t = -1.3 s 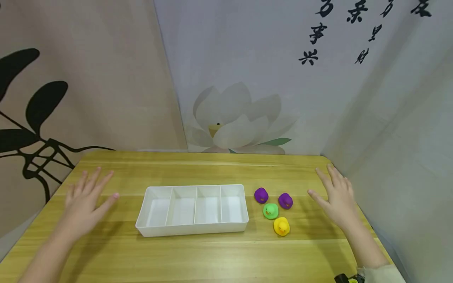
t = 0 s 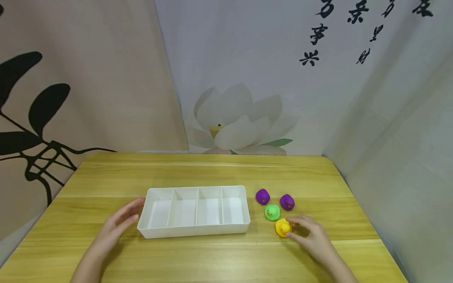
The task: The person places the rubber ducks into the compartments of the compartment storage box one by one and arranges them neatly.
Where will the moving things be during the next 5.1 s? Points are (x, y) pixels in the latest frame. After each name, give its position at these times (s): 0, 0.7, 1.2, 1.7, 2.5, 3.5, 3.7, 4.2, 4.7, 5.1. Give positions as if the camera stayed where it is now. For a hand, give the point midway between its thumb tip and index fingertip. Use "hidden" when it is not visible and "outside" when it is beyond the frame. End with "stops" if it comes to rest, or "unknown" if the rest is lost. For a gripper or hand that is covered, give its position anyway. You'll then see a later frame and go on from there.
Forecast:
yellow rubber duck: (283, 228) (282, 228) (272, 216) (254, 206) (207, 201) (164, 201) (162, 202) (159, 206) (160, 208) (159, 210)
right hand: (282, 227) (279, 227) (270, 217) (251, 206) (201, 199) (159, 199) (156, 200) (153, 204) (153, 206) (152, 209)

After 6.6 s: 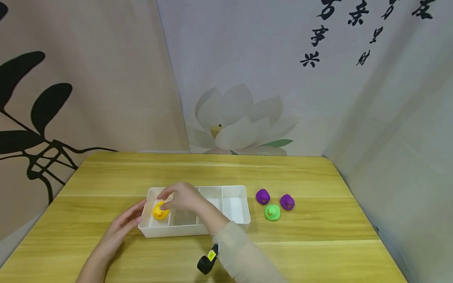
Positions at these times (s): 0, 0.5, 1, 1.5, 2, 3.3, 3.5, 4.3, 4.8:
purple rubber duck: (287, 202) (287, 202) (287, 202) (287, 202) (287, 202) (288, 203) (288, 202) (282, 192) (270, 192)
right hand: (155, 204) (172, 201) (209, 197) (245, 193) (276, 193) (286, 201) (286, 200) (281, 191) (269, 190)

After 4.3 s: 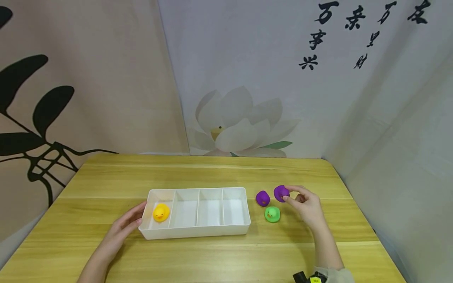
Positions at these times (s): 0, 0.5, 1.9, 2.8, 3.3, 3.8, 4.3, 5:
purple rubber duck: (282, 193) (270, 193) (204, 199) (188, 205) (186, 208) stops
right hand: (280, 193) (268, 192) (199, 198) (182, 203) (180, 205) (180, 209) (181, 211) (196, 199)

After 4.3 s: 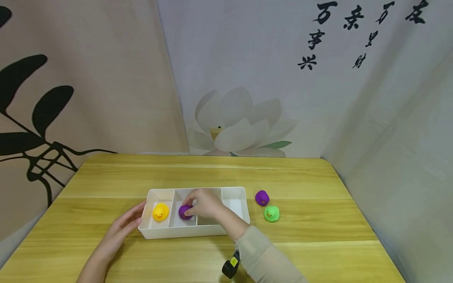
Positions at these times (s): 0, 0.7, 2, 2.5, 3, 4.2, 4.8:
green rubber duck: (272, 214) (272, 214) (272, 214) (272, 214) (271, 214) (268, 206) (251, 198)
right hand: (180, 210) (196, 198) (263, 204) (268, 208) (266, 212) (264, 206) (247, 198)

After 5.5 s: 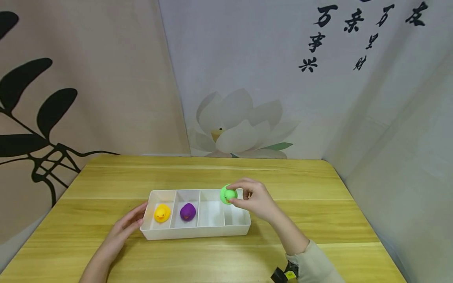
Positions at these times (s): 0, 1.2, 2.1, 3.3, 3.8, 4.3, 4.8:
green rubber duck: (229, 195) (211, 207) stops
right hand: (223, 196) (206, 206) (206, 209) (214, 200) (239, 199) (255, 198) (262, 198)

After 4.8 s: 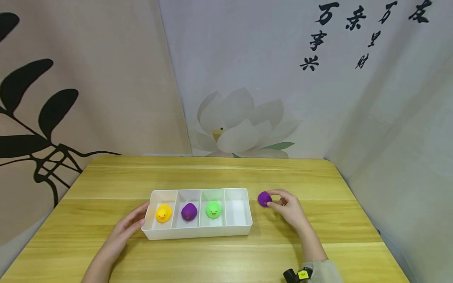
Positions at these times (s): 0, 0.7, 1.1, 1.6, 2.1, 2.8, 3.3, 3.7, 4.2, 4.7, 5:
purple rubber duck: (265, 199) (265, 200) (265, 200) (265, 198) (264, 195) (255, 192) (247, 194) (241, 198) (237, 202) (236, 204) (235, 206)
right hand: (263, 198) (262, 199) (262, 199) (262, 197) (261, 195) (253, 193) (245, 194) (239, 200) (234, 203) (232, 204) (231, 207)

